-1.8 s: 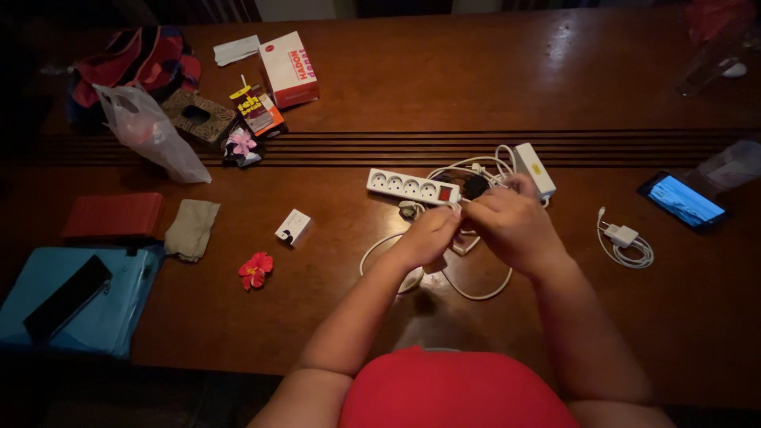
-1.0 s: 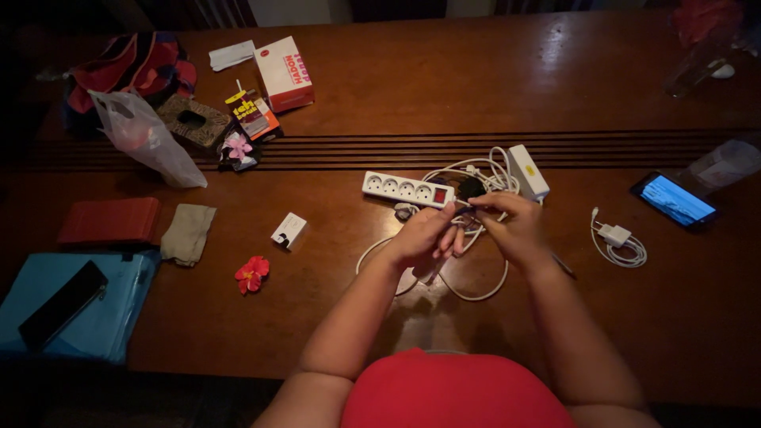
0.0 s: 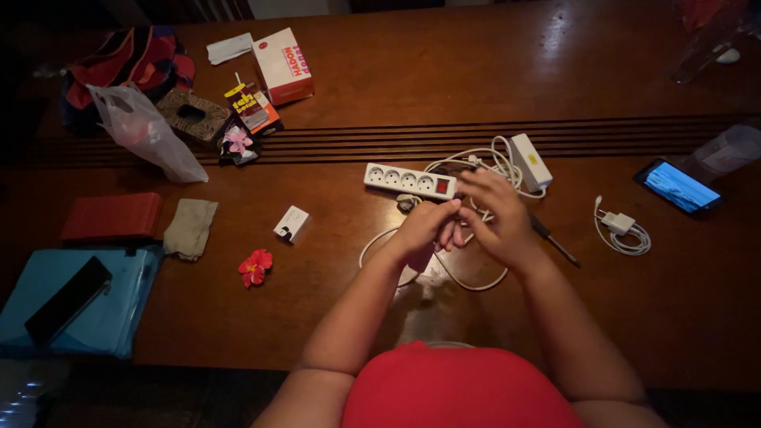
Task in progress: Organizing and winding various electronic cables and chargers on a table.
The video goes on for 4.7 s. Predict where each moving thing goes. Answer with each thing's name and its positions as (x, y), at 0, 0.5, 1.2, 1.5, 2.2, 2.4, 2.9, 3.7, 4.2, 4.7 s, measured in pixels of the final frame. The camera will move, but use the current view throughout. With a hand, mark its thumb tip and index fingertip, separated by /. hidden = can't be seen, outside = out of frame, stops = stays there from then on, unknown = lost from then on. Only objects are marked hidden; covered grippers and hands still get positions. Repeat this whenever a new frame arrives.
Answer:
large white charger with cable: (422, 257) (427, 258) (432, 262) (451, 228) (457, 235) (470, 244) (465, 243) (500, 256) (530, 266) (551, 261)
left hand: (454, 200)/(446, 238) (462, 200)/(449, 239) (479, 236)/(470, 248) (475, 218)/(463, 211) (465, 232)/(460, 204) (472, 226)/(468, 196) (471, 205)/(470, 194) (524, 227)/(505, 233) (565, 244)/(555, 231) (577, 263)/(591, 256)
right hand: (463, 210)/(461, 186) (477, 204)/(475, 196) (479, 233)/(466, 218) (473, 219)/(473, 205) (497, 193)/(499, 183) (504, 194)/(510, 185) (509, 211)/(512, 200) (544, 236)/(560, 220) (583, 250)/(581, 245) (608, 261)/(597, 251)

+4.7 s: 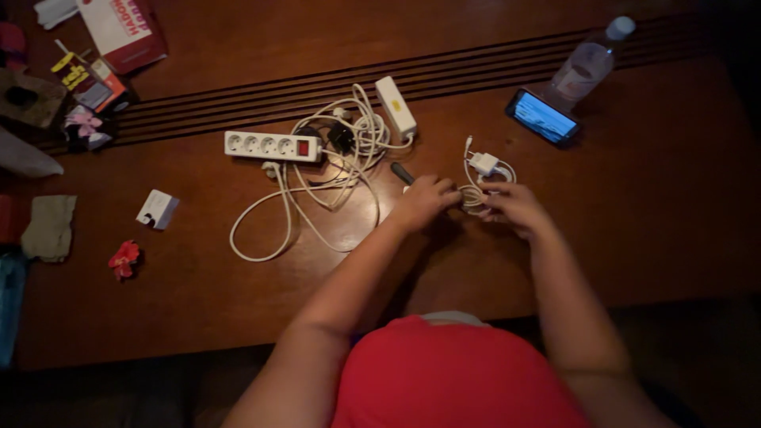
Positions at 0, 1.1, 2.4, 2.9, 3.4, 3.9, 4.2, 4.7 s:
large white charger with cable: (430, 204) (460, 196) (459, 194) (460, 195) (474, 196) (473, 194) (474, 202) (474, 206)
left hand: (448, 205)/(459, 196) (492, 205)/(499, 189) (494, 197)/(499, 190) (490, 203)/(491, 197) (478, 190)/(487, 178) (477, 206)/(468, 171) (478, 209)/(476, 171) (490, 244)/(496, 198)
right hand: (484, 197)/(478, 187) (504, 220)/(506, 197) (513, 226)/(504, 214) (503, 219)/(499, 204) (526, 202)/(518, 187) (517, 192)/(520, 183) (515, 202)/(510, 193) (494, 215)/(501, 205)

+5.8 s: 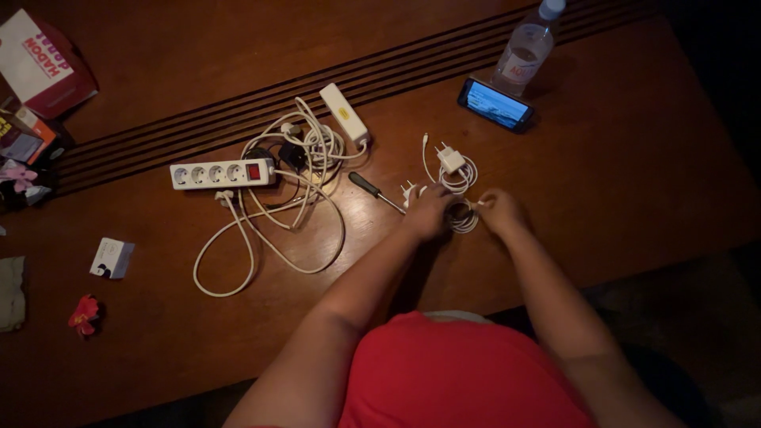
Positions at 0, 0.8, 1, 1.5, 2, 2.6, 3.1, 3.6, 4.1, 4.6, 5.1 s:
large white charger with cable: (426, 204) (422, 209) (421, 208) (437, 211) (438, 211) (437, 212) (447, 219) (456, 222) stops
small white charger with coiled cable: (452, 163) (452, 163) (452, 163) (452, 163) (452, 163) (452, 163) (452, 163) (452, 163) (452, 163) (454, 171) (456, 178)
left hand: (448, 220)/(460, 198) (459, 218)/(452, 201) (451, 213)/(447, 198) (457, 223)/(450, 206) (444, 210)/(436, 189) (437, 223)/(447, 188) (444, 220)/(464, 195) (452, 232)/(464, 202) (460, 242)/(468, 203) (439, 194)/(430, 184) (443, 198)/(438, 184)
right hand: (473, 208)/(482, 202) (469, 212)/(478, 188) (471, 218)/(478, 213) (460, 220)/(463, 202) (452, 230)/(449, 199) (452, 230)/(454, 199) (466, 222)/(463, 211) (470, 217)/(463, 201) (476, 207)/(469, 202) (470, 195)/(470, 184) (471, 192)/(470, 185)

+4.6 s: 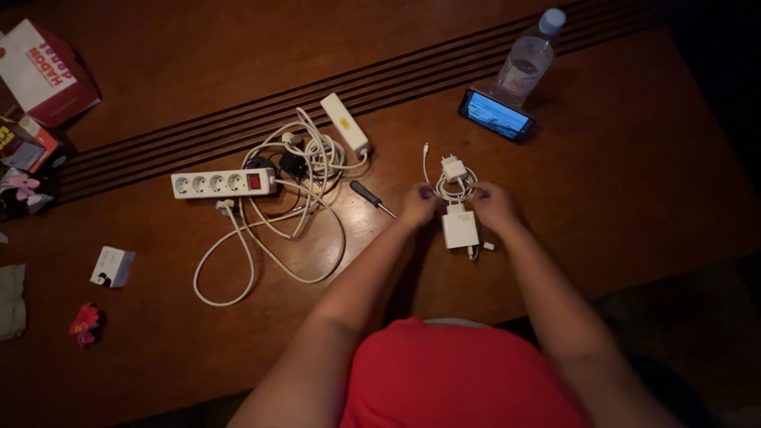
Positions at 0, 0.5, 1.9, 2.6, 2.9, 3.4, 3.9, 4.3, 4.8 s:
small white charger with coiled cable: (453, 172) (454, 179) (434, 163) stops
black power adapter with thin cable: (293, 165) (293, 165) (293, 165) (295, 155) (294, 155) (296, 169) (282, 188) (300, 195) (316, 145)
white power strip with red switch: (222, 183) (222, 183) (222, 183) (227, 176) (236, 181) (234, 185) (202, 186) stops
left hand: (438, 196)/(430, 186) (443, 200)/(437, 187) (322, 207)/(305, 197) (299, 167)/(294, 150) (302, 160)/(289, 152) (296, 179)/(291, 151) (296, 168)/(299, 161) (246, 156)/(258, 151) (252, 195)/(228, 181)
right hand: (470, 196)/(470, 186) (470, 193)/(469, 187) (345, 193)/(351, 170) (328, 165)/(332, 146) (317, 177)/(322, 148) (327, 184)/(332, 164) (299, 204)/(295, 173) (322, 185)/(326, 184) (324, 155)/(326, 143)

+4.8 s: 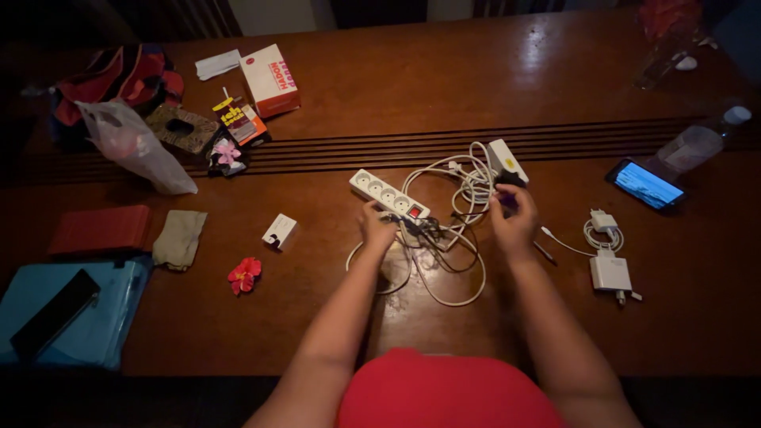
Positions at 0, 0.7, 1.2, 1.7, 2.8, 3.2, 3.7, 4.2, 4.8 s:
black power adapter with thin cable: (508, 185) (437, 187) (429, 199) (391, 184) (405, 192) (370, 198) (385, 192) (385, 190) (419, 197)
left hand: (392, 221)/(376, 203) (438, 192)/(454, 196) (439, 190)/(467, 190) (396, 169)/(414, 181) (453, 213)/(451, 198) (404, 185)/(398, 191) (414, 174)/(412, 180) (402, 176)/(410, 183) (464, 213)/(461, 189)
right hand: (493, 197)/(499, 188) (447, 222)/(456, 194) (443, 220)/(442, 220) (478, 213)/(480, 208) (451, 218)/(467, 194) (540, 188)/(533, 200) (469, 223)/(465, 207) (478, 202)/(468, 199) (530, 181)/(518, 169)

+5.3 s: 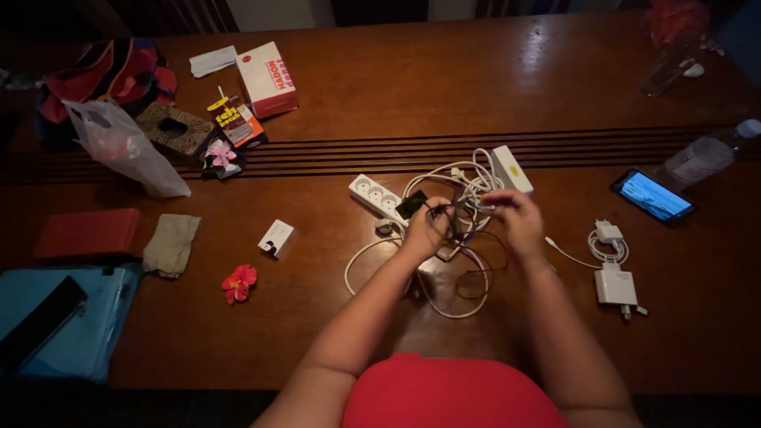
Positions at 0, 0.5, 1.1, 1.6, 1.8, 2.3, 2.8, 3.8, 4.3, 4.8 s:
black power adapter with thin cable: (411, 204) (373, 200) (361, 205) (382, 213) (371, 208) (370, 205) (366, 209) (375, 203) (388, 196) (379, 211)
left hand: (454, 210)/(451, 208) (416, 194)/(414, 189) (390, 188)/(392, 185) (407, 191)/(415, 191) (393, 188)/(401, 188) (394, 184)/(399, 185) (404, 186)/(400, 185) (422, 200)/(420, 186) (443, 208)/(432, 193) (423, 204)/(414, 195)
right hand: (499, 208)/(490, 197) (507, 196)/(510, 196) (523, 202)/(534, 189) (446, 220)/(451, 215) (515, 192)/(511, 193) (510, 211)/(519, 191) (486, 197)/(481, 187) (484, 210)/(481, 197) (476, 211)/(476, 199) (526, 193)/(528, 185)

